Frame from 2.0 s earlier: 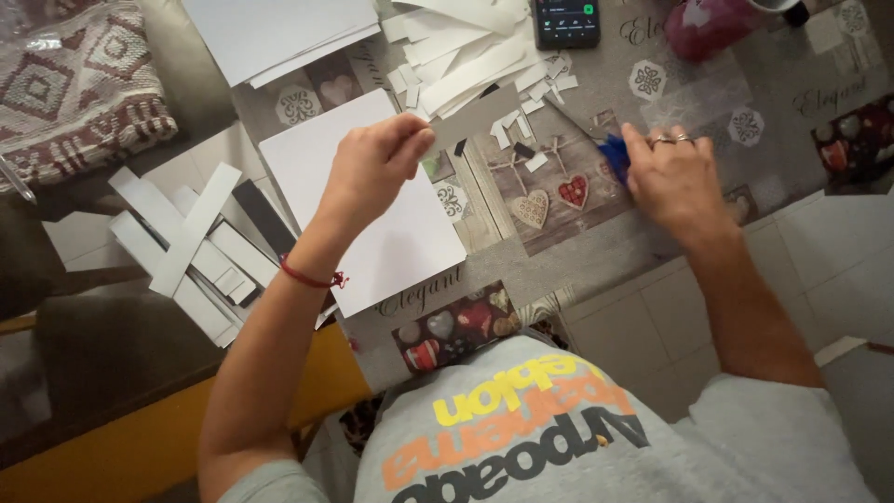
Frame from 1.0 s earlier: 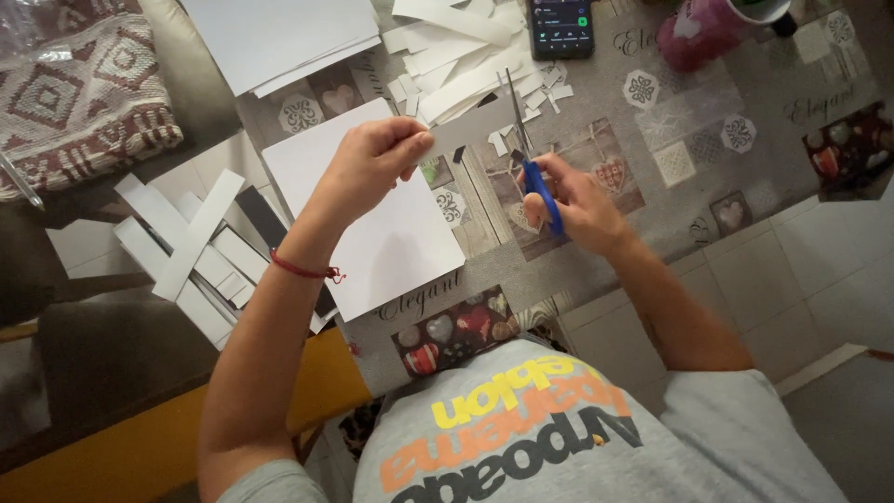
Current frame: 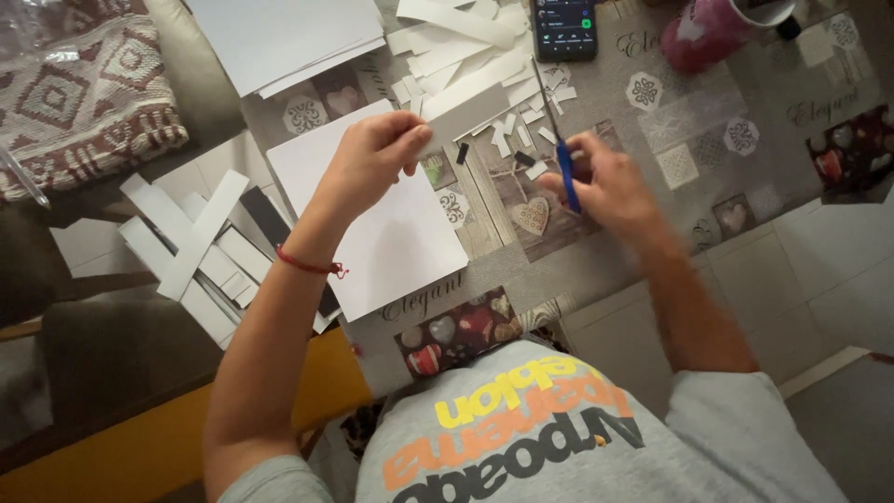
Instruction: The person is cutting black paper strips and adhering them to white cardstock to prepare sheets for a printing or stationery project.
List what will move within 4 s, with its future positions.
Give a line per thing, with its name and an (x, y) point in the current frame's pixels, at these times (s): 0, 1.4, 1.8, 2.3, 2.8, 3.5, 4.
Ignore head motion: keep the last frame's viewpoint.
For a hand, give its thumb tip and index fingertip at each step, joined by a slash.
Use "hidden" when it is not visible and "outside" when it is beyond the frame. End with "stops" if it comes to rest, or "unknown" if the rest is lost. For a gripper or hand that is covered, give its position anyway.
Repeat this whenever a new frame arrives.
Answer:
blue-handled scissors: (560, 144) (548, 127) stops
black adhesive strip: (467, 115) (431, 129) (433, 128) (433, 132) stops
left hand: (425, 131)/(433, 143) (440, 164)/(438, 120) (438, 178)/(434, 126) (444, 185)/(436, 129) stops
right hand: (544, 185)/(562, 164) (428, 141)/(428, 133) (431, 143)/(432, 138) (430, 146)/(430, 134) (434, 143)/(434, 139) (436, 144)/(437, 136) (428, 146)/(431, 133)

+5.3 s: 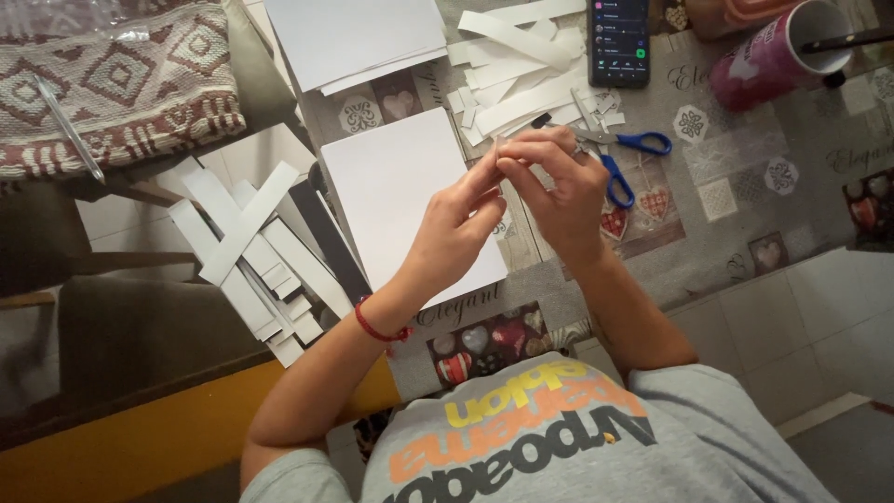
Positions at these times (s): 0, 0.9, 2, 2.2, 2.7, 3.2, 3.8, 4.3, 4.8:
black adhesive strip: (497, 147) (498, 152) (497, 162) (492, 159) (497, 165) (467, 135) (444, 156) (405, 167) (395, 171)
white backing paper strip: hidden hidden hidden hidden (510, 162) (551, 83) hidden hidden hidden
left hand: (500, 203)/(503, 140) (497, 175)/(506, 143) (489, 165)/(497, 162) (489, 166)/(495, 163) (492, 171)/(494, 170) (425, 169)/(432, 165) (422, 172)/(429, 181) (350, 186)/(361, 172) (324, 185)/(325, 188)
right hand: (497, 156)/(501, 147) (499, 154)/(506, 147) (504, 163)/(506, 156) (499, 165)/(499, 158) (514, 152)/(511, 156) (559, 48)/(559, 54) (481, 199)/(496, 116) (455, 164)/(451, 159) (463, 148)/(464, 146)

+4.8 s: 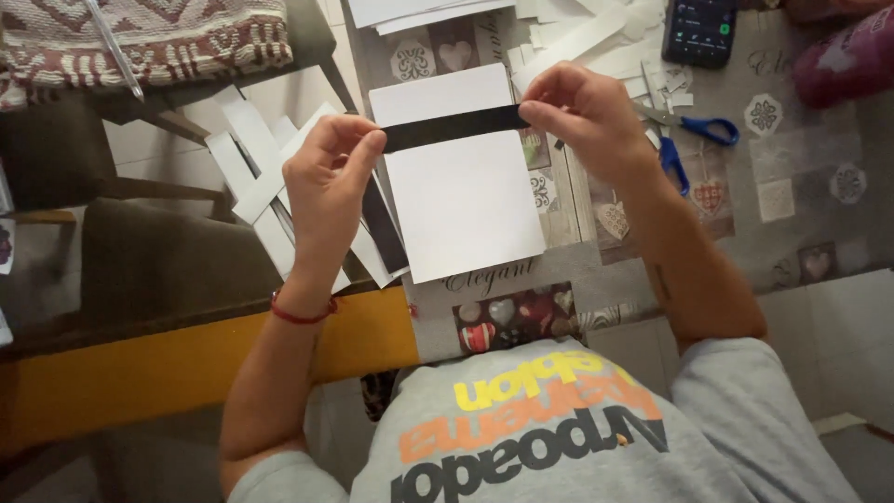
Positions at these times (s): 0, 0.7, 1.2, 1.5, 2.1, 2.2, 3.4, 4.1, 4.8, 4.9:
left hand: (380, 132)/(379, 136) (375, 130)/(367, 143) (378, 124)/(369, 140) (376, 123)/(368, 140) (374, 123)/(369, 138) (372, 124)/(370, 138) (377, 122)/(370, 137) (390, 134)/(356, 142) (434, 179)/(431, 138) (434, 182)/(430, 138)
right hand: (526, 111)/(526, 109) (509, 106)/(511, 112) (508, 102)/(513, 109) (503, 103)/(512, 110) (505, 104)/(513, 109) (504, 102)/(514, 110) (502, 105)/(512, 108) (500, 108)/(522, 99) (732, 23)/outside (728, 20)/outside

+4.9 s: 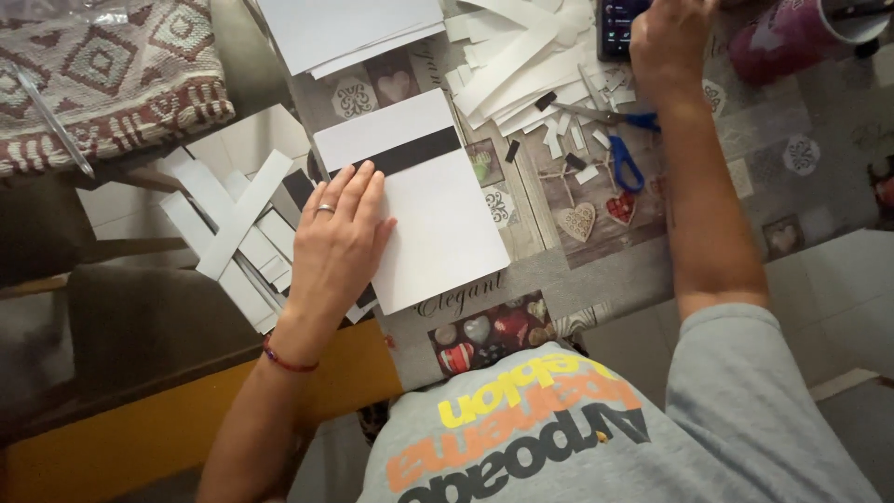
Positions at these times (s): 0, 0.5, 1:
right hand: (659, 15)/outside (681, 13)/(671, 23) (665, 35)/(647, 9)

